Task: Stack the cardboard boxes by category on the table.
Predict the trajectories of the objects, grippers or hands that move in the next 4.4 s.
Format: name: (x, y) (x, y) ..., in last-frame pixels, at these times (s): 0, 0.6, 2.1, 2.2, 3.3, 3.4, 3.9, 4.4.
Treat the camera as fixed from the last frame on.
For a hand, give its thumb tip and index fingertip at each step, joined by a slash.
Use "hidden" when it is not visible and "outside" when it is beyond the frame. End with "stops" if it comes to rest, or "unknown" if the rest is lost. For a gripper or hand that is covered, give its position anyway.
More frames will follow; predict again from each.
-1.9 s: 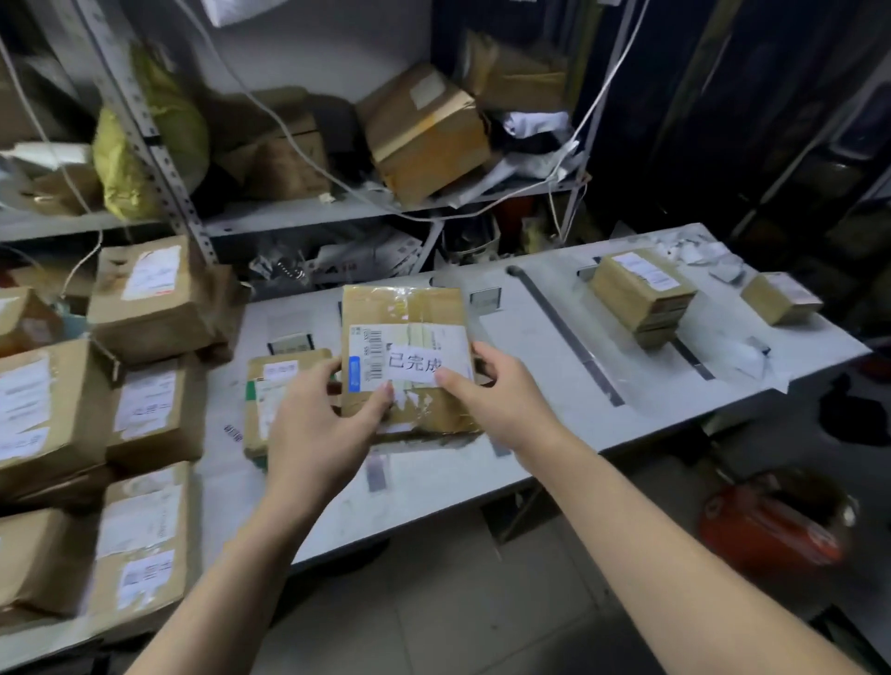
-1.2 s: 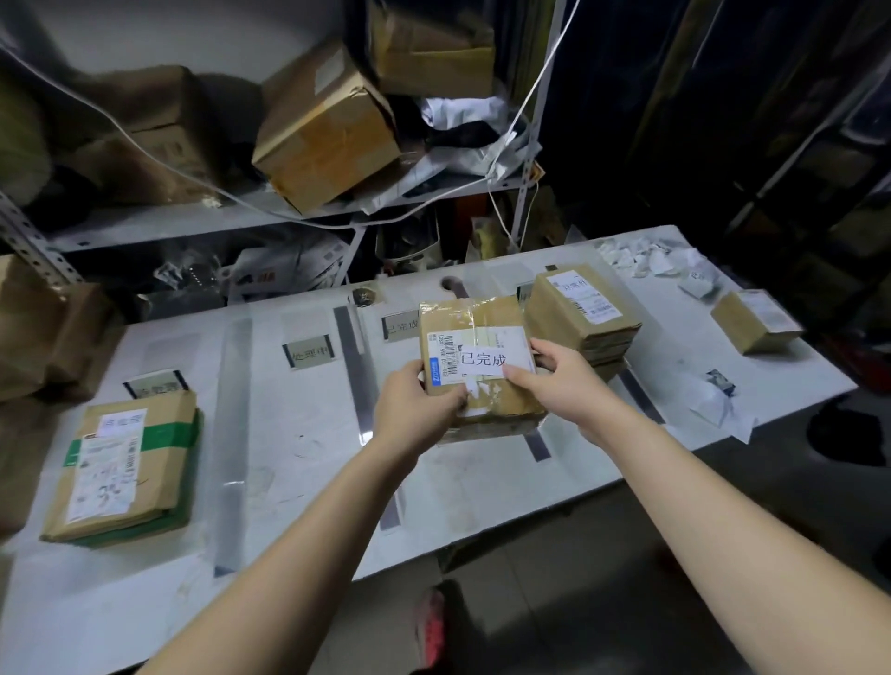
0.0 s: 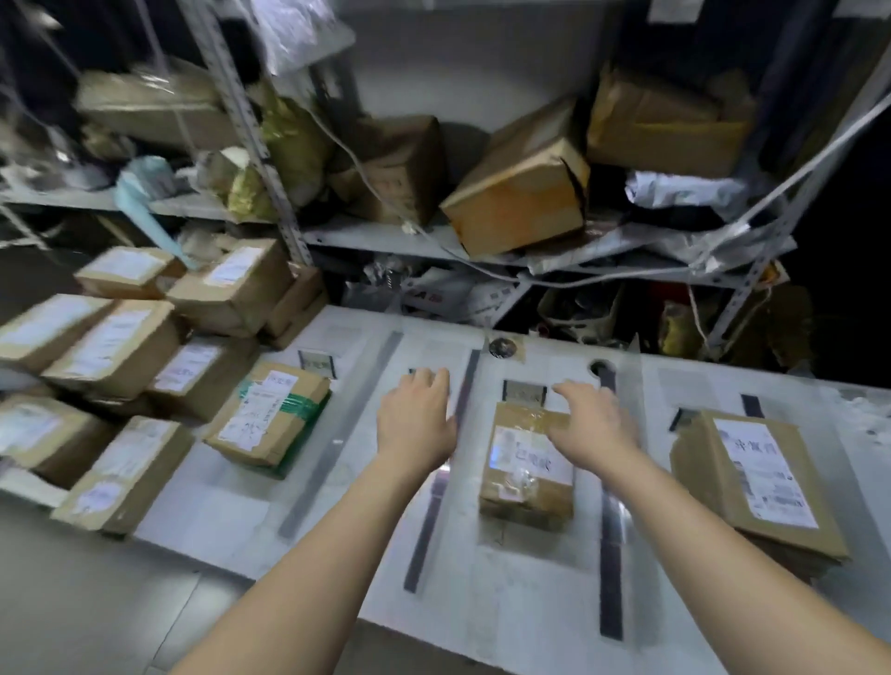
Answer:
large box with plain white 待处理 label: (42, 331) (42, 331) (16, 331) (2, 324) (155, 508) (172, 510) (214, 491) (217, 493)
left hand: (454, 414)/(444, 385) (121, 449)/(109, 410) outside outside (82, 532)/(111, 514) (100, 539)/(130, 518) (139, 522)/(169, 491) (70, 433)/(80, 428)
right hand: (552, 428)/(553, 395) (251, 428)/(265, 385) outside/(30, 334) outside/(18, 330) (107, 545)/(150, 525) (125, 548)/(170, 528) (174, 527)/(217, 506) (159, 451)/(193, 421)

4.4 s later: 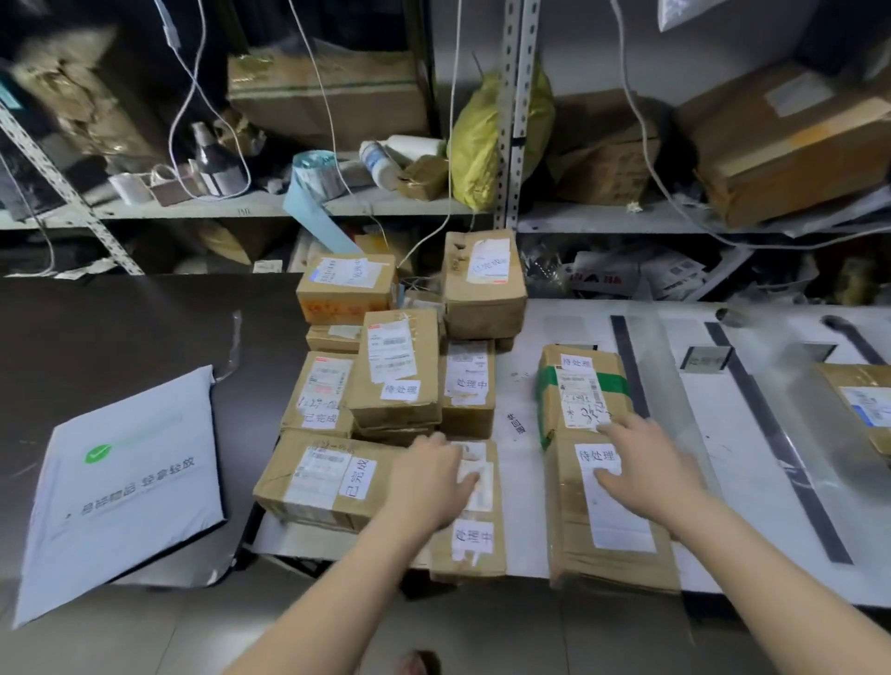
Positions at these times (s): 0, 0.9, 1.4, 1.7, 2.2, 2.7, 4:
待处理 box with red-cornered barcode label: (397, 365) (395, 356) (450, 368) (570, 408) (637, 390) (596, 357) (591, 366)
left hand: (478, 464)/(455, 458) (371, 365)/(372, 349) (427, 375)/(429, 362) (557, 423)/(551, 407) (621, 390)/(618, 373) (577, 357)/(570, 347) (448, 292)/(424, 289)
right hand: (596, 465)/(599, 428) (404, 368)/(423, 349) (470, 382)/(485, 361) (619, 435)/(624, 403) (684, 411)/(675, 386) (628, 377)/(623, 358) (510, 293)/(523, 266)

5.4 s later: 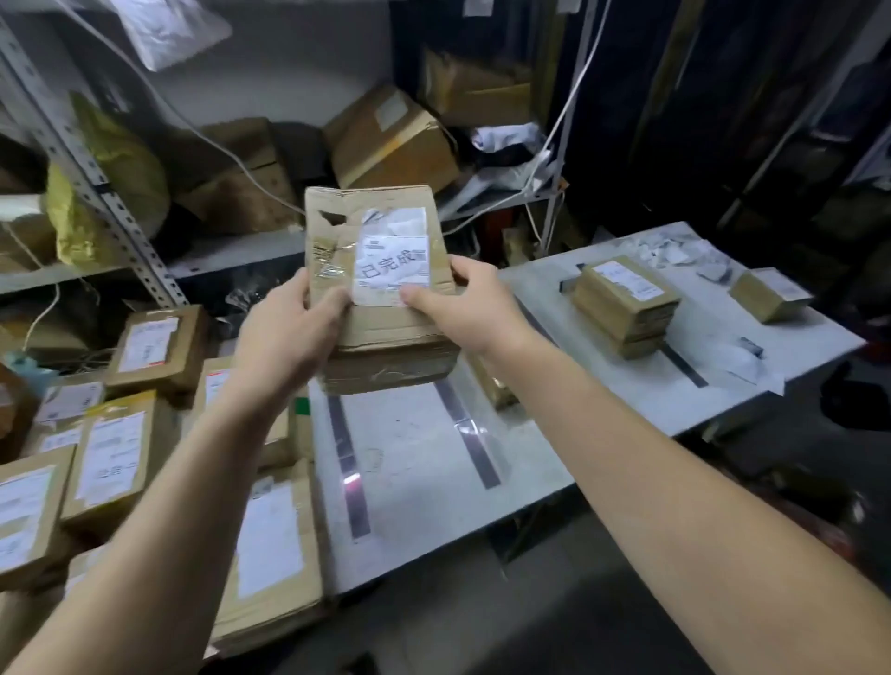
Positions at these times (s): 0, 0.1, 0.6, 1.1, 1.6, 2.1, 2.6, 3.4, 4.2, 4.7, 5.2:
worn 已完成 box with torn top: (379, 283) (432, 283) (529, 305) (519, 324) stops
处理中 box with orange tape: outside outside outside outside outside outside outside outside outside (297, 344) (405, 365)
left hand: (343, 284)/(347, 282) (414, 284)/(411, 280) (530, 305)/(512, 305) (520, 327)/(500, 327) (385, 391)/(341, 366) (55, 567)/outside outside outside outside (260, 401)/(264, 350) (387, 392)/(389, 357)
right hand: (399, 289)/(414, 273) (464, 287)/(474, 271) (551, 307)/(555, 289) (540, 322)/(540, 309) (484, 322)/(465, 293) (243, 433)/(224, 384) outside/(11, 398) outside outside/(5, 335) (311, 394)/(355, 360) (412, 380)/(435, 371)

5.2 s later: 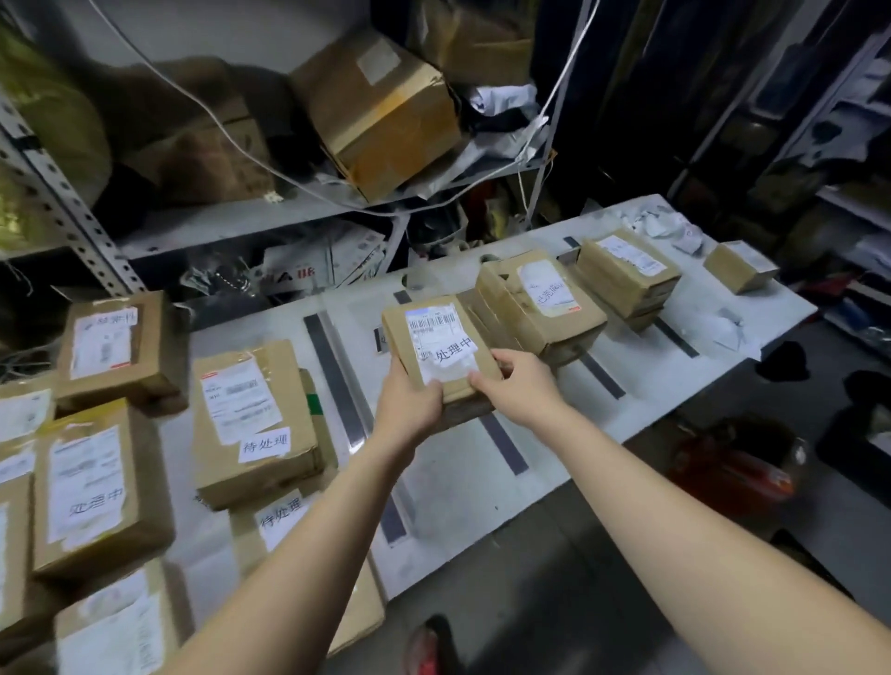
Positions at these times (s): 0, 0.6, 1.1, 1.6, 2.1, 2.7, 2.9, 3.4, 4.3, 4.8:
处理中 box with orange tape: (440, 355) (418, 370) (420, 377) stops
long 已完成 box: outside outside outside outside outside outside outside outside (616, 367) (557, 252)
left hand: (430, 386)/(424, 347) (421, 402)/(402, 387) (263, 400)/(214, 367) outside outside outside outside outside (664, 391)/(607, 340) (583, 259)/(552, 239)
right hand: (462, 373)/(475, 360) (445, 399)/(449, 391) (357, 351)/(350, 314) outside outside outside outside outside/(134, 589) (684, 382)/(667, 348) (595, 259)/(591, 245)

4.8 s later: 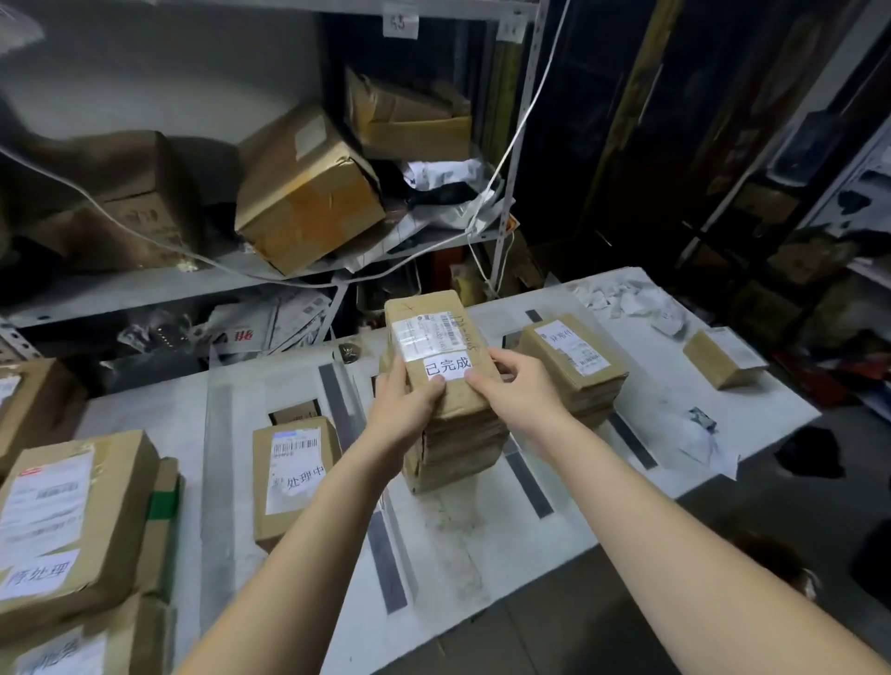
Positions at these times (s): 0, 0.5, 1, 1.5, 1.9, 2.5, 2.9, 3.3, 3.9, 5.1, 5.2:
squarish box with 处理中 above its barcode: outside outside outside outside outside outside outside outside outside (299, 424) (296, 432)
left hand: (446, 374)/(427, 342) (363, 392)/(321, 357) outside outside outside outside outside outside outside (252, 473)/(226, 453) (207, 485)/(170, 454)
right hand: (467, 373)/(477, 351) (431, 361)/(434, 316) (17, 576)/(11, 485) outside outside outside outside outside outside (297, 459)/(313, 425) (289, 449)/(307, 407)

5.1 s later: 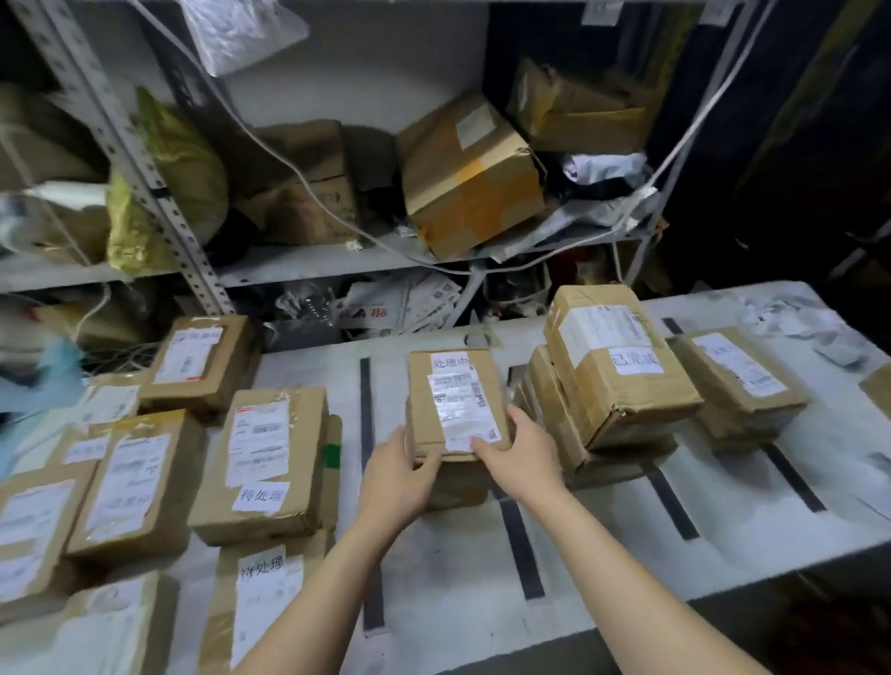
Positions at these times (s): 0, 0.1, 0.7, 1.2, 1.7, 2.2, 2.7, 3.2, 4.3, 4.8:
small 待处理 box with two labels: (35, 536) (35, 536) (35, 536) (35, 536) (28, 536) (22, 550) outside (82, 615) (191, 645) (191, 645)
left hand: (436, 443)/(406, 420) (401, 447)/(365, 414) outside outside outside outside outside outside/(11, 639) outside/(47, 629) outside/(6, 507)
right hand: (473, 436)/(485, 407) (467, 426)/(480, 389) (199, 471)/(216, 402) outside/(41, 487) (2, 581)/(21, 575) outside/(17, 569) outside outside/(125, 641) outside/(221, 606) (38, 549)/(108, 486)

